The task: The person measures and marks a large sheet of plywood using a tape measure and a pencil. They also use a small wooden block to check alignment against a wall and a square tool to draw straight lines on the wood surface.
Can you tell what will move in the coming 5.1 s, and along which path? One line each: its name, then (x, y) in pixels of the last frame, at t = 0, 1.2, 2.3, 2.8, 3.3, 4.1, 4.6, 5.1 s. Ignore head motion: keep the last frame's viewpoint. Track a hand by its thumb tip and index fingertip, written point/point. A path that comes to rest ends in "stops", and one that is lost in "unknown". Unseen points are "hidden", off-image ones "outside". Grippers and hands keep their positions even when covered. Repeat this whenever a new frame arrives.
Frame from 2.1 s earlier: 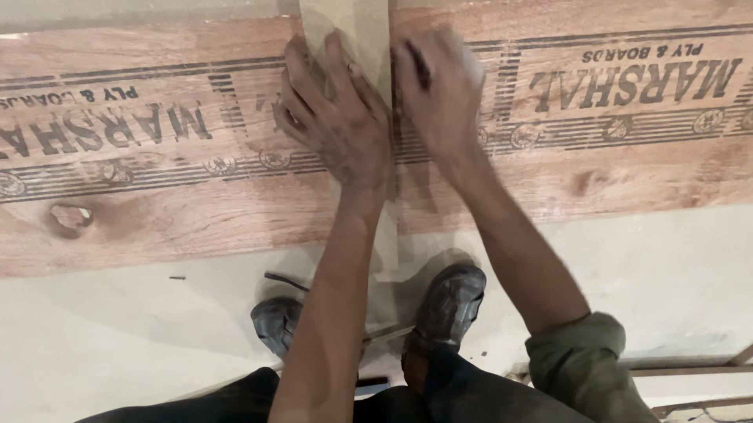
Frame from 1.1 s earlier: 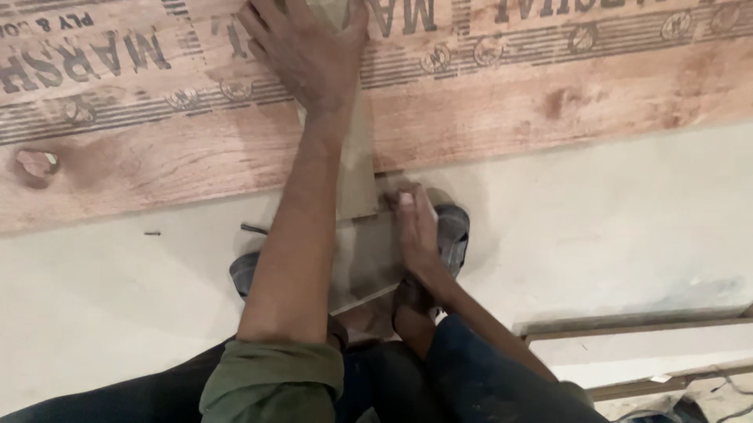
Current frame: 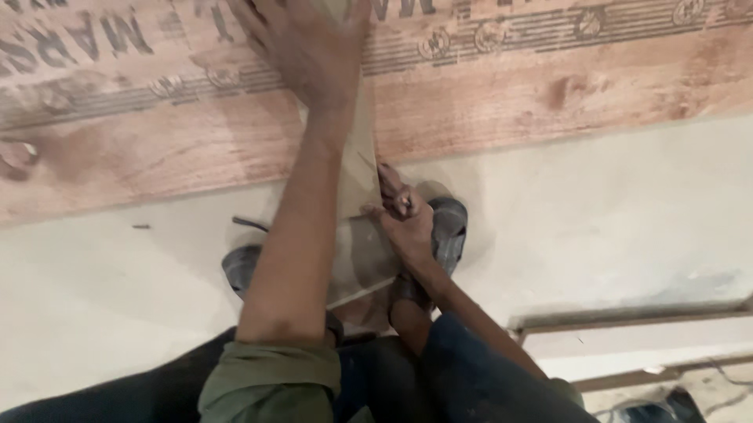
pale wooden straightedge strip: (341, 65) (340, 64) (336, 58) (336, 62) (337, 67) (320, 34) (321, 26) (326, 41)
short dark pencil: (407, 207) (406, 206) (406, 204) (409, 171) (386, 171) outside (397, 109) (409, 195)
left hand: outside outside outside outside outside outside (308, 5)/outside outside
right hand: (369, 207)/(395, 208) (368, 209)/(396, 209) (367, 208)/(398, 210) (417, 169)/(408, 164) (389, 178)/(385, 163) outside (387, 75)/(371, 39) (414, 200)/(409, 194)

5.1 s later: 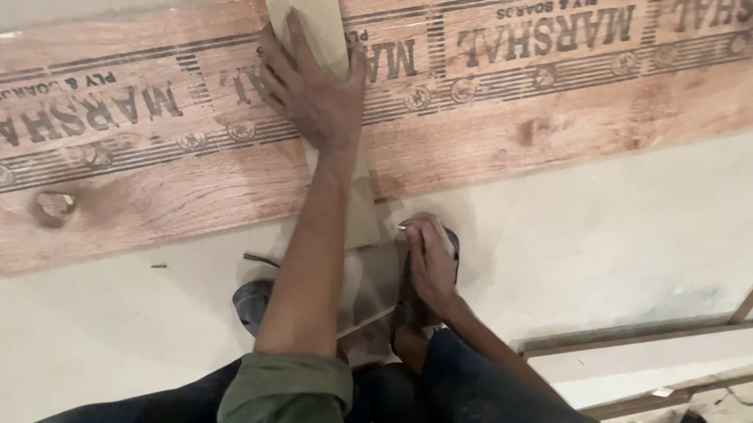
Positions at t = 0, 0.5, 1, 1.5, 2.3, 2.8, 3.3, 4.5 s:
pale wooden straightedge strip: (326, 100) (470, 101) (644, 339) outside (633, 129) stops
short dark pencil: (405, 228) (488, 217) (601, 384) (749, 267) outside outside outside hidden
white tape measure: (300, 271) (300, 271) (320, 259) (316, 152) (630, 95) (631, 76) outside (712, 144)
long printed plywood board: (376, 100) (376, 100) (376, 100) (376, 100) (540, 61) (448, 73) (663, 113) (663, 113)
left hand: (351, 46)/(288, 9) (421, 79)/(412, 8) (319, 280)/(341, 258) (343, 165)/(337, 154) (633, 107)/(638, 83) (623, 98)/(643, 57) outside (707, 136)/(713, 130)
right hand: (409, 232)/(405, 227) (460, 218)/(464, 217) (605, 366)/(606, 369) (718, 240)/(718, 242) outside outside outside outside

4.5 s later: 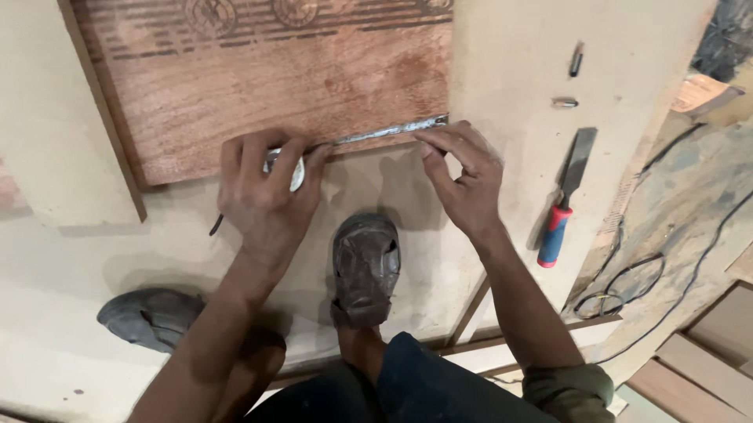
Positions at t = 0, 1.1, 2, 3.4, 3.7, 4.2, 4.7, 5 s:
short dark pencil: hidden (409, 147) (403, 154) (403, 151) (402, 153) (442, 102) (444, 53) outside
white tape measure: (284, 169) (295, 178) (296, 176) (298, 176) (297, 176) outside outside outside
left hand: (320, 147)/(307, 142) (318, 154)/(309, 149) (320, 151)/(312, 146) (318, 153)/(310, 152) (318, 150)/(311, 147) outside outside outside
right hand: (425, 151)/(418, 132) (401, 144)/(400, 133) (402, 155)/(397, 140) (394, 146)/(389, 136) (395, 150)/(391, 139) (432, 101)/(431, 89) (437, 54)/(438, 32) outside

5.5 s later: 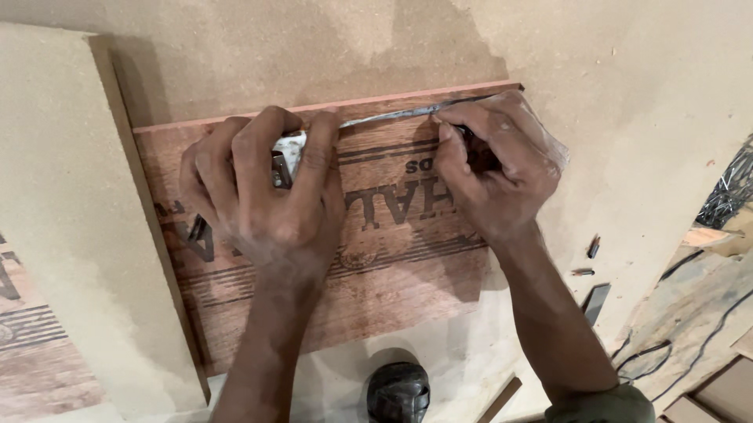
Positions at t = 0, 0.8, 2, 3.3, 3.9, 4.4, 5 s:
pale wooden straightedge strip: (94, 229) (94, 229) (94, 229) (137, 159) (357, 162) (350, 168) (339, 169)
short dark pencil: (456, 129) (464, 125) (467, 139) hidden (435, 315) stops
white tape measure: (287, 161) (285, 158) (288, 156) (270, 367) stops
left hand: (313, 129)/(327, 115) (319, 127)/(328, 115) (323, 126)/(333, 113) (233, 207)/(19, 173) (411, 175)/(299, 157) (397, 175)/(292, 162) (404, 180)/(301, 168)
right hand: (449, 126)/(450, 105) (457, 125)/(457, 105) (454, 124)/(453, 114) (451, 396)/(423, 386) (390, 317)/(420, 317) stops

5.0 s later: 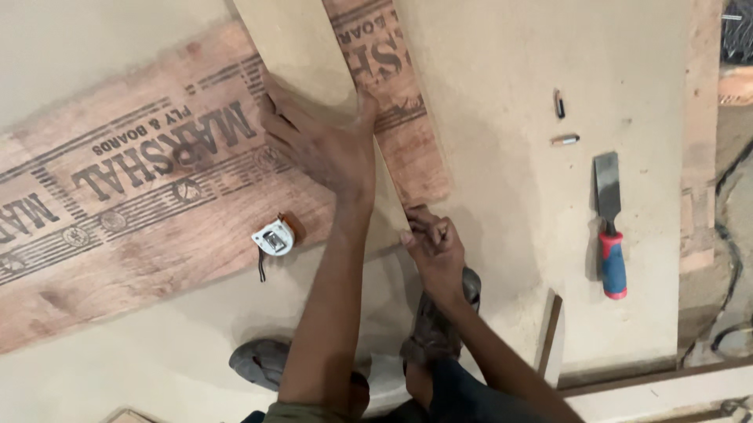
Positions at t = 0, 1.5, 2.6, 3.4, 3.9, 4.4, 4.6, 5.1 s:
short dark pencil: (440, 231) (443, 243) (448, 237) (446, 226) (437, 212) (412, 202) (422, 229) (384, 129)
left hand: (360, 88)/(258, 72) (352, 75)/(278, 22) (348, 70)/(283, 21) (327, 68)/(292, 27) (333, 77)/(300, 39) (337, 83)/(300, 48) (336, 82)/(300, 46) (335, 80)/(300, 42)
right hand: (406, 235)/(431, 238) (410, 247)/(434, 245) (410, 245)/(437, 242) (407, 233)/(436, 232) (445, 209)/(440, 207) (417, 214)/(412, 196) (430, 237)/(421, 216) (387, 129)/(383, 117)

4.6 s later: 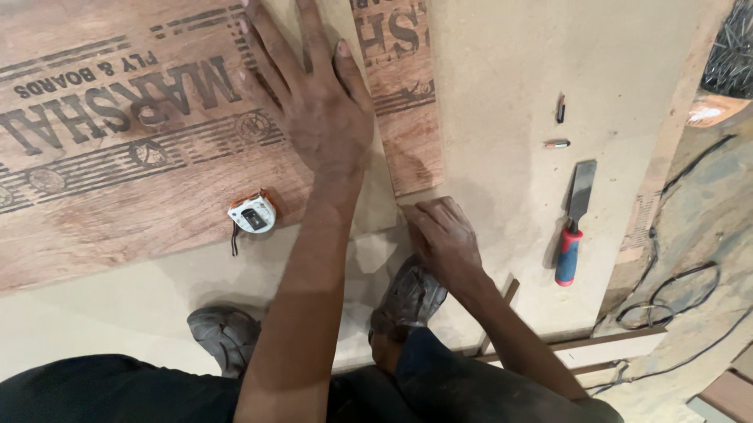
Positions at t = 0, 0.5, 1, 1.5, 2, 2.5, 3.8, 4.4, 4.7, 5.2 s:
pale wooden straightedge strip: (335, 76) (321, 64) (314, 51) (330, 74) (323, 95) (325, 101) (306, 80) (312, 84) (313, 84) (320, 91)
short dark pencil: (406, 213) (385, 109) outside (408, 211) (411, 219) (414, 224) (410, 227) (413, 229) (413, 225) (407, 197)
left hand: (337, 45)/outside (338, 44)/outside (338, 46)/outside (359, 37)/outside (349, 59)/(278, 6) (356, 54)/(275, 2) (349, 68)/(283, 11) (355, 69)/(287, 15) (355, 64)/(287, 11) (326, 55)/(286, 11)
right hand: (412, 221)/(406, 201) (388, 109)/(386, 96) outside (423, 223)/(413, 199) (385, 221)/(391, 200) (376, 223)/(407, 228) (377, 230)/(405, 232) (379, 231)/(407, 234) (384, 230)/(405, 227) (404, 193)/(405, 187)

